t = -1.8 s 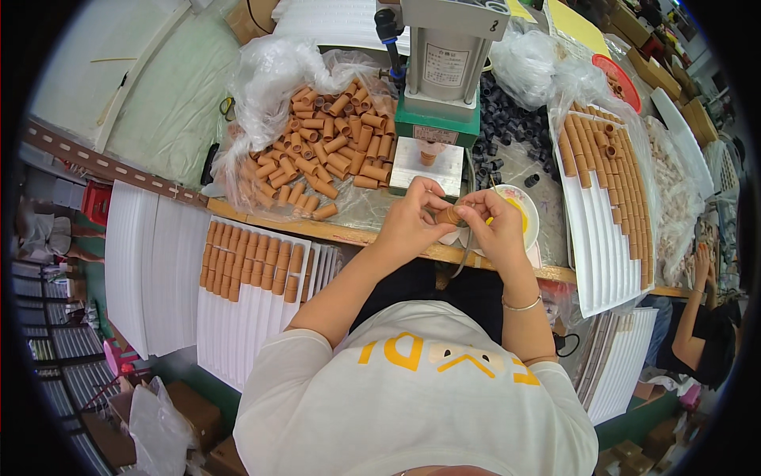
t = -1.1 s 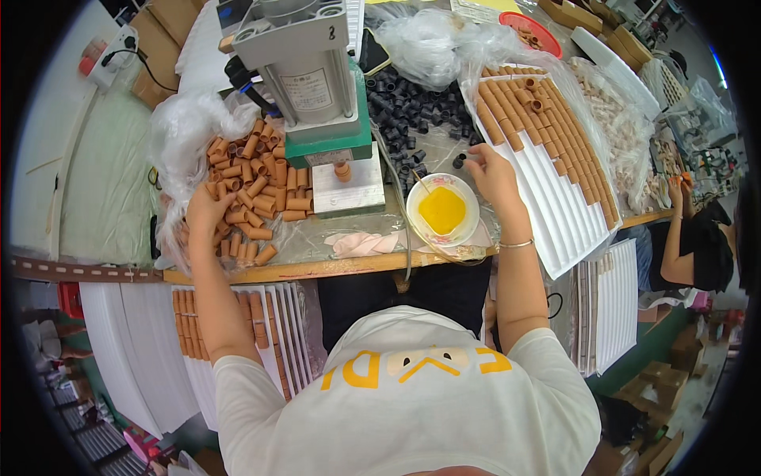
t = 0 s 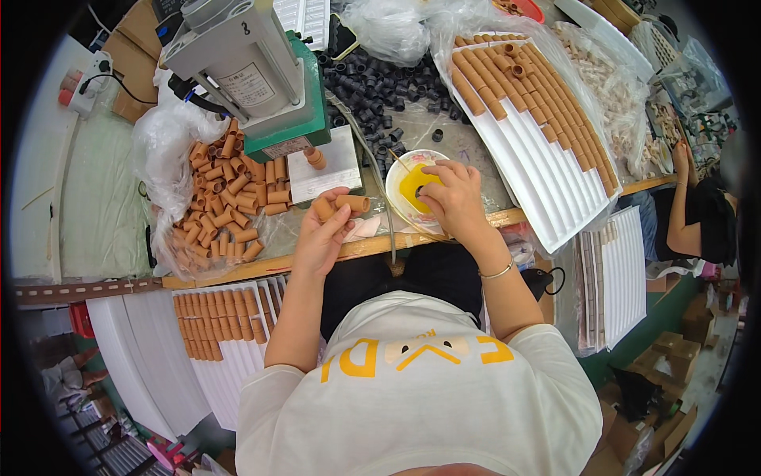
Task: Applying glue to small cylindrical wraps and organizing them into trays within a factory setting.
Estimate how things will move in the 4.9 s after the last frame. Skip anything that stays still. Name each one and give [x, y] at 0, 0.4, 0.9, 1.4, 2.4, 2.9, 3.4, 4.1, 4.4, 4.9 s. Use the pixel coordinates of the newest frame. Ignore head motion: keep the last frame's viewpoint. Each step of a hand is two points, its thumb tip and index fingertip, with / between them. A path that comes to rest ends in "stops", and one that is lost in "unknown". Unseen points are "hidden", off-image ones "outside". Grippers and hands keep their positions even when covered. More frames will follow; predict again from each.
brown cylindrical tube: [322, 208] [341, 205] [345, 193] [307, 191] [267, 182] [336, 218] [302, 222] [257, 227] [326, 213] [335, 209]
brown cylindrical tube: [352, 203] [371, 197] [369, 184] [336, 174] [277, 166] [352, 214] [314, 214] [266, 214] [335, 198] [344, 198]
brown cylindrical tube: hidden hidden hidden hidden hidden hidden hidden [287, 214] [360, 204] [369, 192]
black plastic insert: [422, 190] [413, 188] [386, 176] [355, 168] hidden hidden hidden hidden hidden hidden
black plastic insert: [436, 136] [436, 136] [436, 136] [436, 136] [436, 136] [436, 136] [436, 136] [442, 132] [434, 150] [414, 190]
brown cylindrical cap: hidden hidden hidden [476, 94] [324, 158] hidden hidden hidden hidden hidden
left hand: [343, 206]/[346, 190] [362, 201]/[364, 191] [363, 189]/[363, 179] [333, 183]/[327, 171] [295, 172]/[280, 167] [362, 228]/[343, 218] [228, 222]/[223, 204] [287, 218]/[279, 202] [347, 204]/[352, 191] [354, 191]/[360, 186]
right hand: [426, 199]/[427, 195] [423, 198]/[425, 192] [481, 100]/[486, 93] [470, 98]/[473, 88] [321, 173]/[328, 147] [355, 211]/[355, 198] [446, 143]/[448, 140] [440, 137]/[442, 123] [447, 164]/[446, 155] [424, 199]/[425, 193]

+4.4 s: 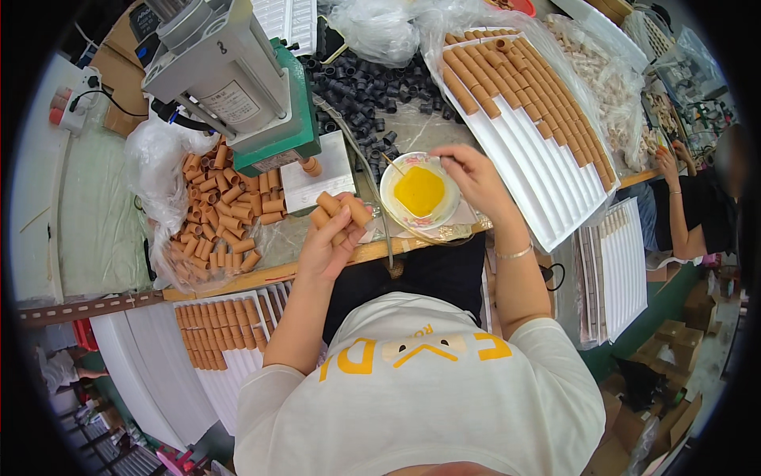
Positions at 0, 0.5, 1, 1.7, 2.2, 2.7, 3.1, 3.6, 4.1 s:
brown cylindrical tube: [322, 220] [331, 215] [337, 211] [291, 214] [316, 226] [279, 196] [290, 258] [325, 309] [243, 367]
brown cylindrical tube: [331, 205] [339, 204] [343, 200] [290, 199] [314, 208] [267, 183] [291, 239] [326, 294] [235, 361]
brown cylindrical tube: [356, 209] [365, 198] [359, 185] [318, 180] [335, 201] [288, 173] [319, 242] hidden hidden
black plastic insert: [429, 151] [410, 193] [372, 188] [344, 182] hidden hidden hidden hidden hidden
brown cylindrical cap: hidden hidden hidden [404, 140] [356, 203] [321, 160] [329, 229] hidden hidden
left hand: [343, 210]/[347, 197] [349, 197]/[355, 192] [348, 189]/[352, 185] [314, 186]/[300, 183] [338, 205]/[320, 200] [301, 184]/[279, 172] [323, 255]/[305, 237] [330, 297]/[314, 281] [239, 364]/[228, 358]
right hand: [443, 166]/[442, 157] [420, 203]/[421, 197] [395, 190]/[398, 176] [413, 144]/[416, 122] [360, 215]/[350, 192] [321, 176]/[326, 152] [327, 245]/[320, 224] [320, 263]/[340, 259] [415, 97]/[415, 90]

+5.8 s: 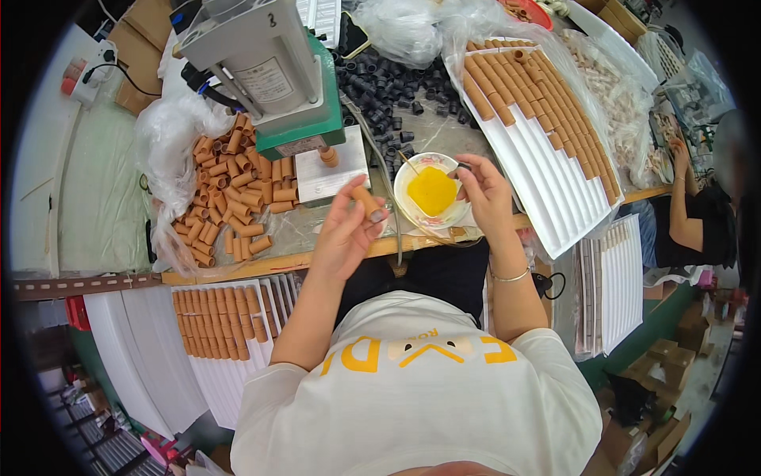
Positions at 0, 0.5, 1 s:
brown cylindrical tube: [367, 203] [374, 197] [378, 189]
black plastic insert: [463, 169] [422, 189] [394, 183]
left hand: [355, 205]/[364, 189] [360, 198]/[368, 193] [367, 191]/[371, 185]
right hand: [458, 170]/[463, 158] [426, 200]/[428, 193] [457, 153]/[471, 141]

